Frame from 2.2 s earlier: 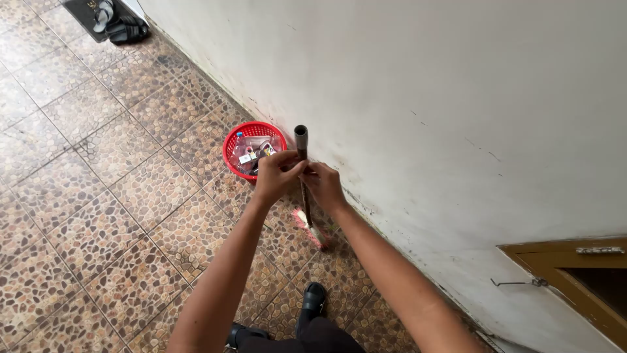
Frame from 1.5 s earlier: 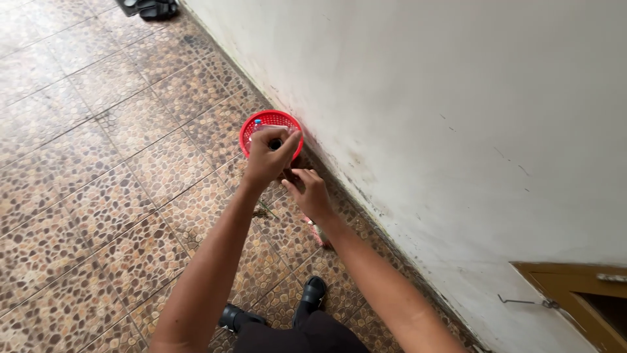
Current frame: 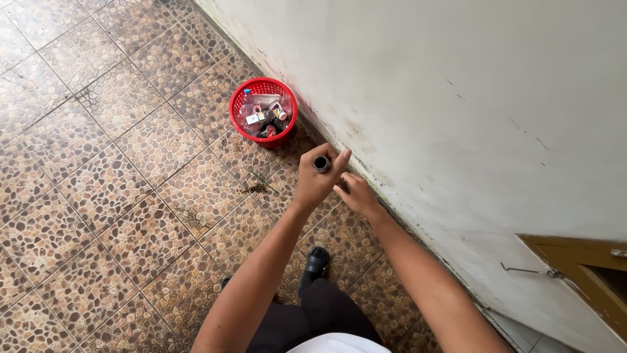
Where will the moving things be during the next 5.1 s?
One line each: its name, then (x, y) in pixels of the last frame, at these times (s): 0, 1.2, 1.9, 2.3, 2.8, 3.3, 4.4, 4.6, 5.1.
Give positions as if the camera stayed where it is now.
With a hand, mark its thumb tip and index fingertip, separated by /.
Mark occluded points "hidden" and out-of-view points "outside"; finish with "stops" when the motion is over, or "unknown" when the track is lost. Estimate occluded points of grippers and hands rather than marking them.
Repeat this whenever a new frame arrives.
broom with dark handle and pink bristles: (338, 180) (218, 191) (203, 191) (290, 187) (347, 199) (312, 183) (303, 185) (300, 181) (351, 182)
left hand: (348, 153)/(336, 169) (192, 172)/(181, 189) (184, 160)/(180, 178) (286, 168)/(278, 183) (366, 182)/(350, 201) (340, 151)/(326, 172) (320, 155)/(314, 175) (316, 142)/(301, 166) (371, 156)/(357, 173)
right hand: (334, 187)/(339, 179) (226, 196)/(229, 180) (218, 198)/(216, 203) (293, 188)/(291, 176) (334, 195)/(341, 194) (289, 179)/(295, 165) (281, 178)/(284, 170) (280, 178)/(281, 165) (336, 179)/(339, 179)

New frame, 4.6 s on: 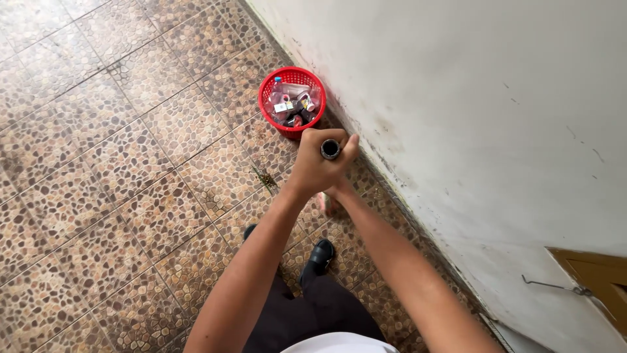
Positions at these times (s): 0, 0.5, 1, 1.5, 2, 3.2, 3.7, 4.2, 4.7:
broom with dark handle and pink bristles: (329, 175) (379, 180) (375, 168) (373, 168) (362, 169) (346, 198) (320, 189) (326, 192) (336, 209)
left hand: (357, 137)/(339, 160) (407, 156)/(390, 172) (402, 140)/(382, 158) (397, 129)/(377, 146) (383, 131)/(366, 148) (351, 177)/(336, 191) (345, 160)/(331, 171) (345, 162)/(329, 177) (332, 203)/(321, 218)
right hand: (305, 170)/(308, 157) (361, 176)/(364, 176) (357, 165)/(359, 159) (357, 165)/(358, 170) (346, 168)/(351, 161) (341, 197)/(345, 202) (299, 181)/(308, 167) (314, 186)/(318, 182) (326, 202)/(329, 210)

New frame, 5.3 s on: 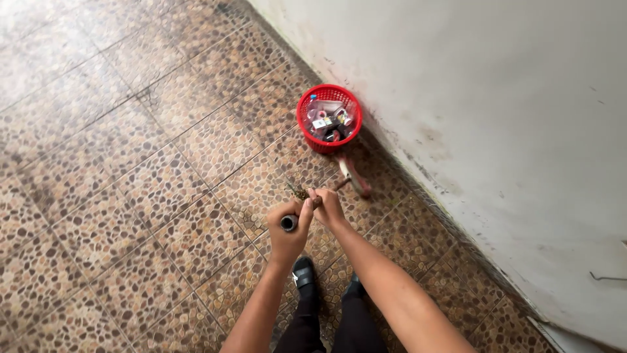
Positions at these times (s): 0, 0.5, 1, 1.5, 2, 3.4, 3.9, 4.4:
broom with dark handle and pink bristles: (318, 200) (300, 194) (296, 186) (328, 175) (364, 144) (380, 94) (369, 99) (380, 95)
left hand: (308, 201)/(298, 221) (287, 198)/(278, 221) (285, 189)/(280, 209) (323, 181)/(316, 200) (381, 137)/(373, 150) (408, 54)/(406, 72) (394, 45)/(392, 65) (403, 54)/(403, 71)
right hand: (308, 192)/(315, 198) (293, 181)/(298, 192) (288, 175)/(294, 185) (319, 168)/(325, 175) (347, 138)/(357, 144) (356, 102)/(357, 106) (338, 110)/(337, 114) (360, 94)/(356, 103)

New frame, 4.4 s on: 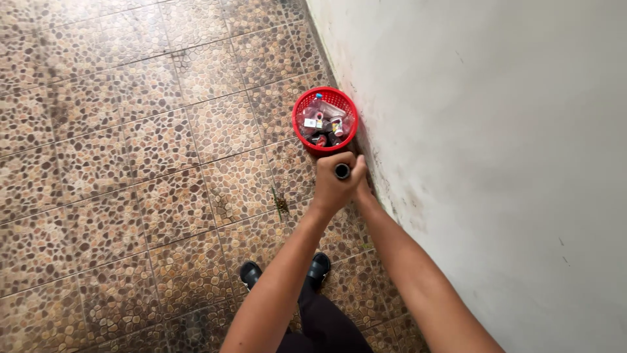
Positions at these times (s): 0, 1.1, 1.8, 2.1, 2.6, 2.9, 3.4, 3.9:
broom with dark handle and pink bristles: (348, 176) (337, 183) (318, 178) (323, 181) (272, 193) (293, 189) (295, 197) (195, 211)
left hand: (362, 158)/(358, 173) (348, 168)/(339, 185) (319, 148)/(314, 166) (324, 175)/(319, 193) (283, 155)/(277, 171) (291, 164)/(283, 181) (284, 181)/(274, 199) (178, 197)/(173, 213)
right hand: (343, 161)/(337, 168) (329, 187)/(334, 178) (315, 183)/(314, 180) (322, 173)/(320, 184) (250, 196)/(256, 177) (296, 190)/(294, 188) (300, 196)/(299, 189) (204, 206)/(211, 197)

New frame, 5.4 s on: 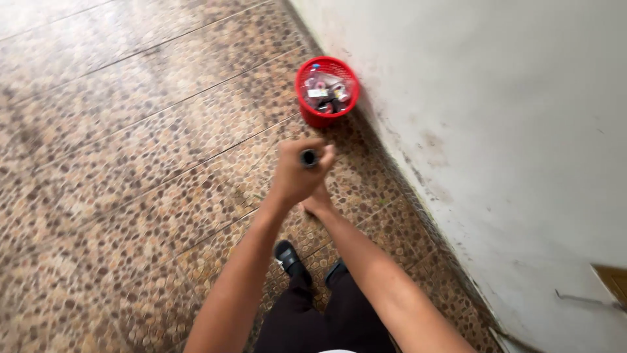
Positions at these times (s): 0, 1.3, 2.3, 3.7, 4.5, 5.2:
broom with dark handle and pink bristles: (311, 181) (415, 217) (431, 221) (432, 247) (396, 272) (326, 242)
left hand: (332, 148)/(323, 160) (471, 198)/(460, 208) (464, 212)/(462, 222) (505, 260)/(496, 261) (417, 292)/(402, 295) (399, 271)/(384, 269)
right hand: (290, 182)/(295, 168) (385, 200)/(387, 192) (398, 214)/(405, 202) (395, 222)/(403, 224) (383, 251)/(392, 245) (314, 225)/(317, 223)

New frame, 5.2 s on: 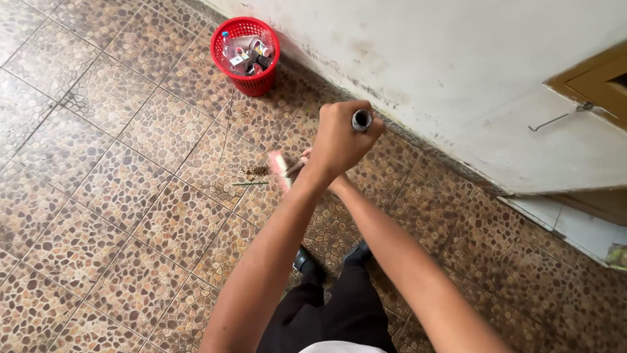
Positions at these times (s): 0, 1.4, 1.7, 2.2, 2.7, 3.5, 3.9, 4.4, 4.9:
broom with dark handle and pink bristles: (315, 155) (420, 135) (441, 130) (415, 106) (400, 105) (294, 133) (311, 133) (303, 151) (262, 162)
left hand: (378, 118)/(366, 127) (456, 103)/(447, 119) (472, 105)/(459, 122) (441, 77)/(440, 93) (419, 78)/(416, 95) (309, 85)/(304, 108) (307, 91)/(302, 105) (298, 118)/(304, 133) (274, 115)/(266, 141)
right hand: (302, 159)/(304, 157) (390, 136)/(393, 132) (426, 134)/(425, 122) (378, 105)/(381, 107) (385, 115)/(382, 111) (274, 145)/(279, 152) (311, 143)/(310, 134) (301, 158)/(301, 153) (243, 166)/(247, 158)

